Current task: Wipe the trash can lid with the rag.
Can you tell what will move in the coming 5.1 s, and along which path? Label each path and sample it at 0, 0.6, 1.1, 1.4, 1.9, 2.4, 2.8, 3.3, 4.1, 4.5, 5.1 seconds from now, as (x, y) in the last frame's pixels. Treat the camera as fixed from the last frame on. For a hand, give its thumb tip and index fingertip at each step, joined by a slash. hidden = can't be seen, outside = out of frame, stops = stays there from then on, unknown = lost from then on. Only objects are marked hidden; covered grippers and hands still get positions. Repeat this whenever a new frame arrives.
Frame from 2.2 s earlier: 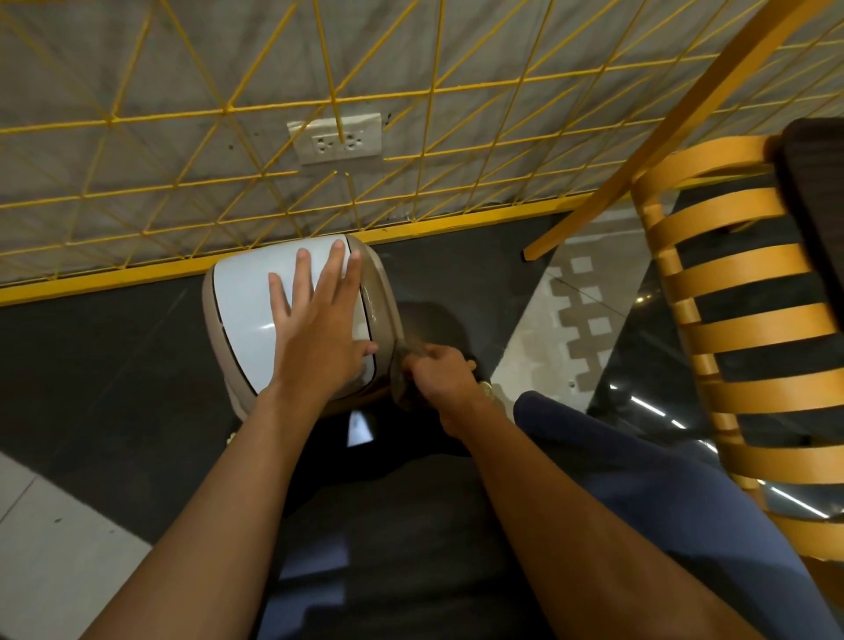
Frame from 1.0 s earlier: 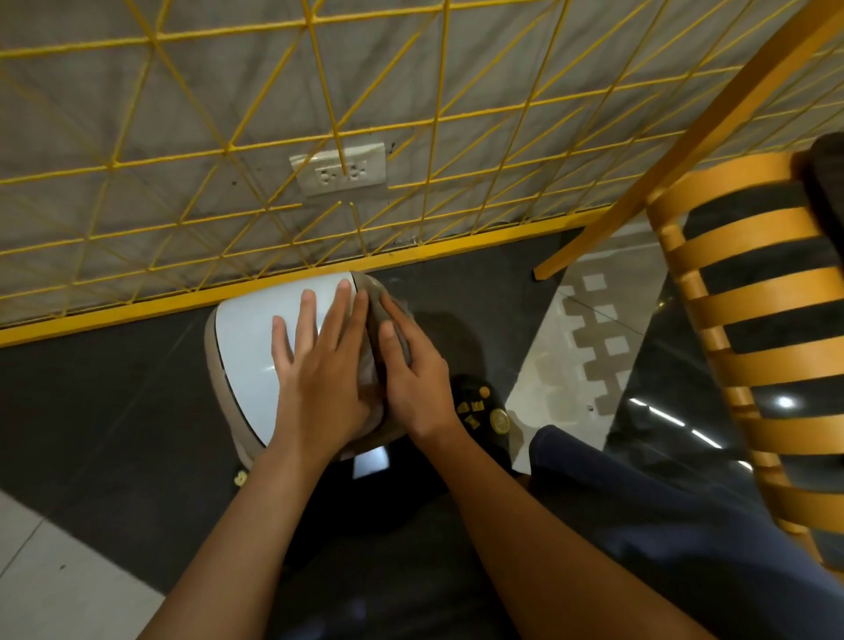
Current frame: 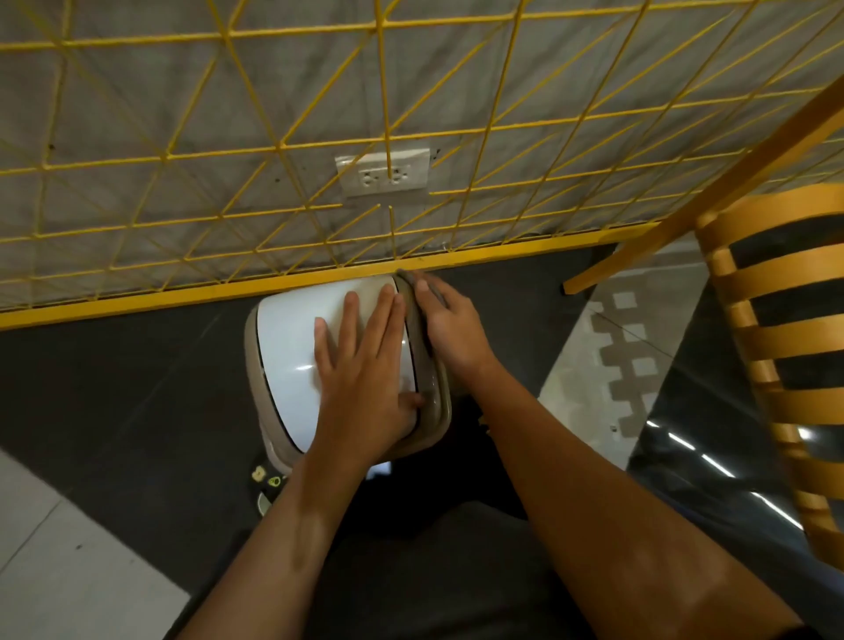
gray rag: (423, 301) (426, 301) (444, 351) (434, 317) (454, 364) (456, 445) (457, 421) (451, 445) (455, 437) (458, 418) (454, 414)
left hand: (417, 411)/(390, 309) (434, 375)/(397, 277) (430, 380)/(398, 282) (431, 377)/(398, 279) (428, 394)/(401, 297) (430, 387)/(404, 290) stops
right hand: (416, 281)/(399, 270) (418, 272)/(405, 288) (440, 317)/(428, 347) (430, 284)/(415, 302) (446, 357)/(443, 336) (453, 435)/(441, 420) (442, 442)/(438, 415) (423, 471)/(419, 444) (428, 485)/(426, 466) (447, 442)/(446, 414) (453, 405)/(431, 406)

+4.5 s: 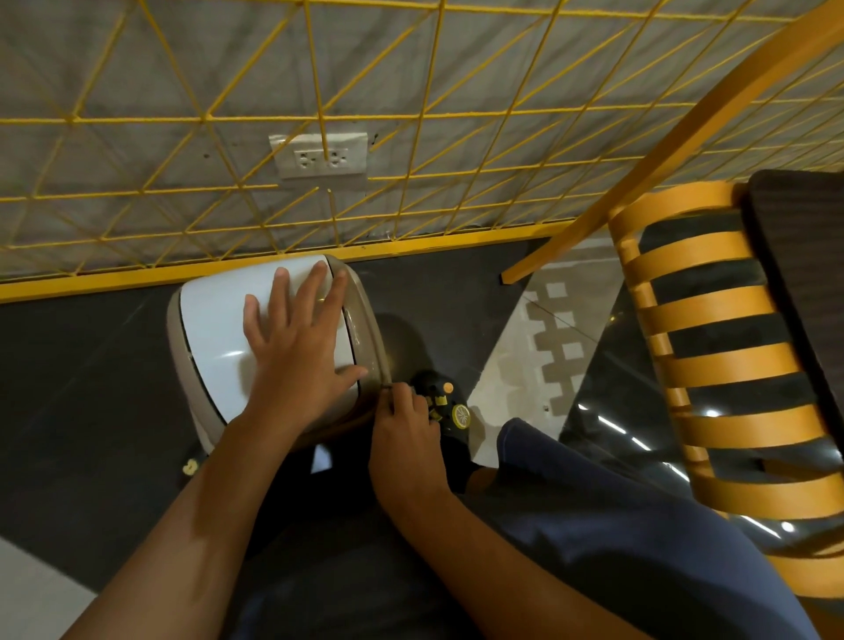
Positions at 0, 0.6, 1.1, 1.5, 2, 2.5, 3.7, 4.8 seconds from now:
beige swing-lid trash can: (277, 352) (276, 351) (275, 350) (277, 351) (276, 350) (258, 363) (271, 345) (266, 344)
gray rag: (393, 395) (390, 391) (384, 355) (389, 360) (390, 328) (368, 370) (355, 412) (377, 369)
left hand: (367, 363)/(339, 265) (366, 363)/(340, 263) (373, 360)/(341, 259) (371, 355)/(341, 256) (368, 360)/(341, 262) (349, 328)/(293, 253) (330, 323)/(287, 268) (337, 333)/(302, 266)
right hand: (382, 417)/(382, 392) (388, 382)/(367, 384) (385, 343)/(366, 332) (385, 348)/(372, 336) (380, 321)/(390, 295) (358, 367)/(359, 344) (341, 408)/(351, 385) (380, 359)/(367, 348)

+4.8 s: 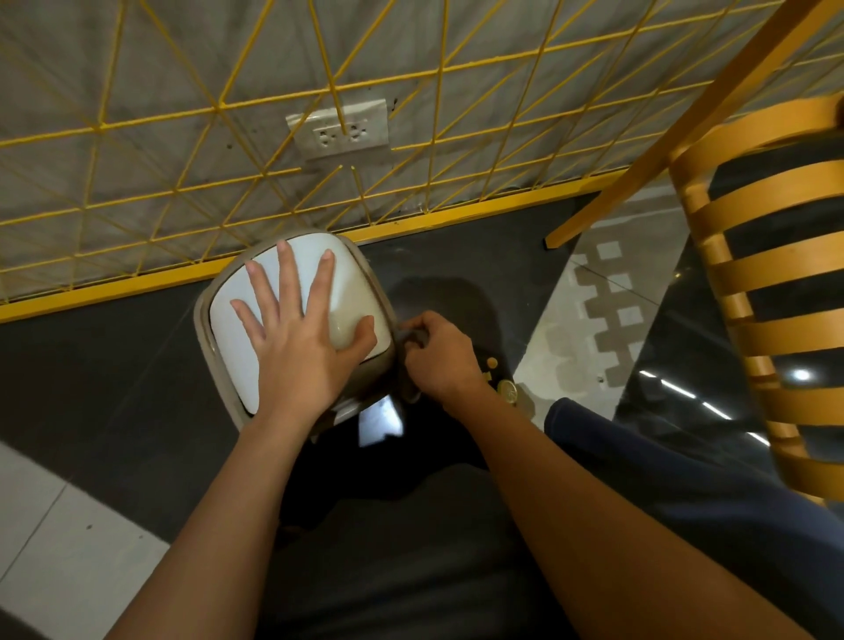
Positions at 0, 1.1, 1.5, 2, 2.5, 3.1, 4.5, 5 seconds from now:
gray rag: (411, 351) (405, 315) (395, 287) (388, 266) (370, 247) (378, 252) (416, 361) (418, 369)
right hand: (414, 340)/(400, 330) (398, 311)/(407, 285) (385, 288)/(393, 261) (379, 272)/(390, 247) (362, 249)/(373, 219) (368, 253)/(378, 222) (406, 352)/(412, 329) (408, 359)/(441, 334)

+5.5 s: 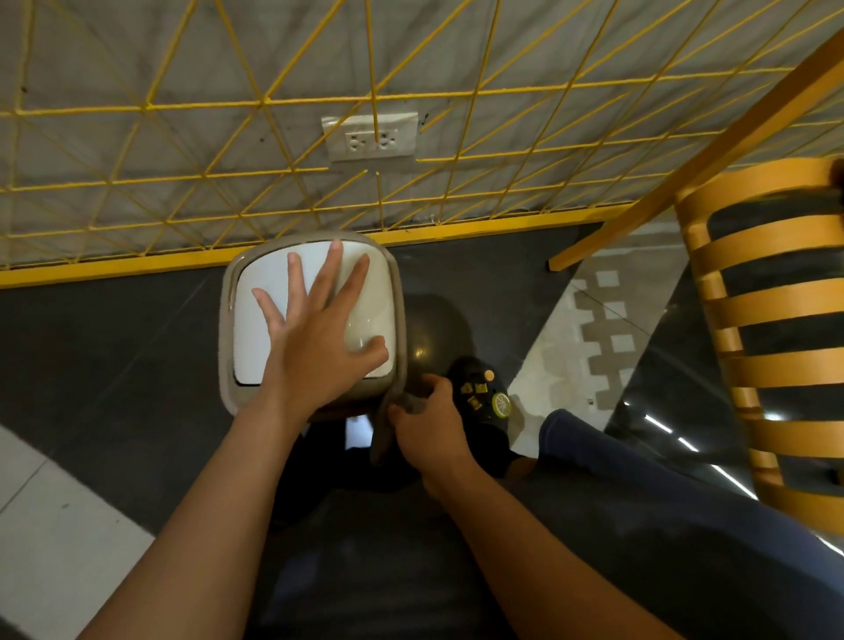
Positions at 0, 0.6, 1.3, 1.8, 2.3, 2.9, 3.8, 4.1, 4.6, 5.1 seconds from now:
beige swing-lid trash can: (314, 326) (314, 338) (305, 340) (302, 339) (283, 333) (273, 332) (300, 357) (289, 354) stops
gray rag: (398, 416) (413, 353) (403, 331) (390, 263) (405, 316) (360, 294) (294, 295) (337, 319) (327, 260) (310, 256)
left hand: (380, 340)/(362, 256) (359, 317)/(323, 270) (356, 319)/(325, 275) (356, 322)/(328, 281) (334, 323)/(324, 272) (383, 307)/(335, 248) (289, 292)/(267, 257) (350, 323)/(348, 282) (344, 258)/(334, 263) (318, 256)/(308, 260)
right hand: (391, 400)/(419, 369) (401, 352)/(412, 335) (395, 329)/(405, 305) (390, 257)/(381, 240) (403, 315)/(394, 288) (377, 275)/(380, 274) (323, 369)/(370, 336) (306, 394)/(358, 334) (292, 390)/(351, 314) (293, 388)/(335, 314)

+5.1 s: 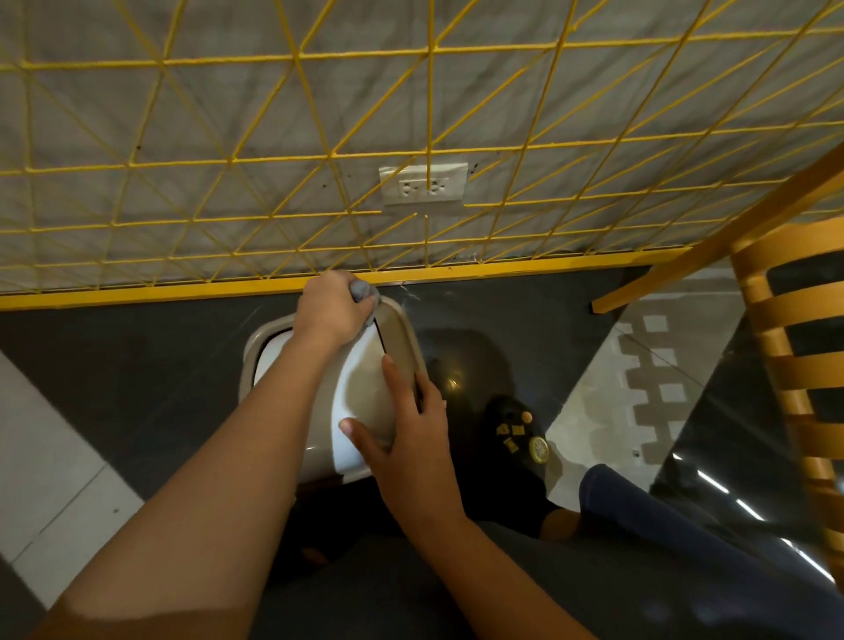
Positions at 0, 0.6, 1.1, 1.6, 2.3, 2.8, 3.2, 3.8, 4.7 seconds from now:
gray rag: (361, 293) (352, 295) (353, 305) (405, 338) (348, 301) (344, 296) (379, 293) (372, 294) (422, 349)
left hand: (369, 293)/(359, 296) (360, 293)/(350, 287) (364, 289)/(347, 289) (413, 373)/(396, 311) (431, 423)/(380, 319) stops
right hand: (339, 420)/(383, 351) (339, 418)/(383, 349) (338, 421)/(381, 352) (391, 307)/(404, 290) (344, 298)/(341, 299) (338, 289)/(343, 296) (377, 279)/(392, 287) (369, 283)/(385, 279) (408, 323)/(410, 340)

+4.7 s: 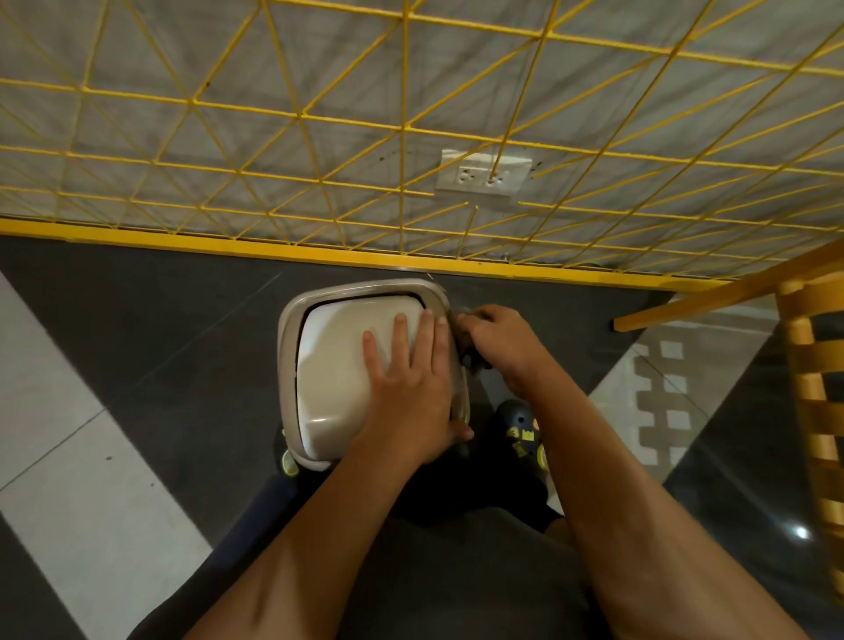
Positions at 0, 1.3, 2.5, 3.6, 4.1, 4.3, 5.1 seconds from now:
gray rag: (466, 340) (495, 380) (467, 355) (470, 342) (472, 341) (471, 364) (472, 405)
left hand: (475, 415)/(437, 305) (475, 424)/(437, 308) (452, 431)/(439, 308) (445, 431)/(440, 310) (448, 430)/(440, 308) (452, 430)/(442, 308) (442, 418)/(441, 305)
right hand: (457, 312)/(453, 330) (486, 370)/(485, 364) (462, 359)/(458, 351) (462, 350)/(463, 355) (463, 353)/(458, 365) (469, 370)/(462, 388) (463, 415)/(460, 439)

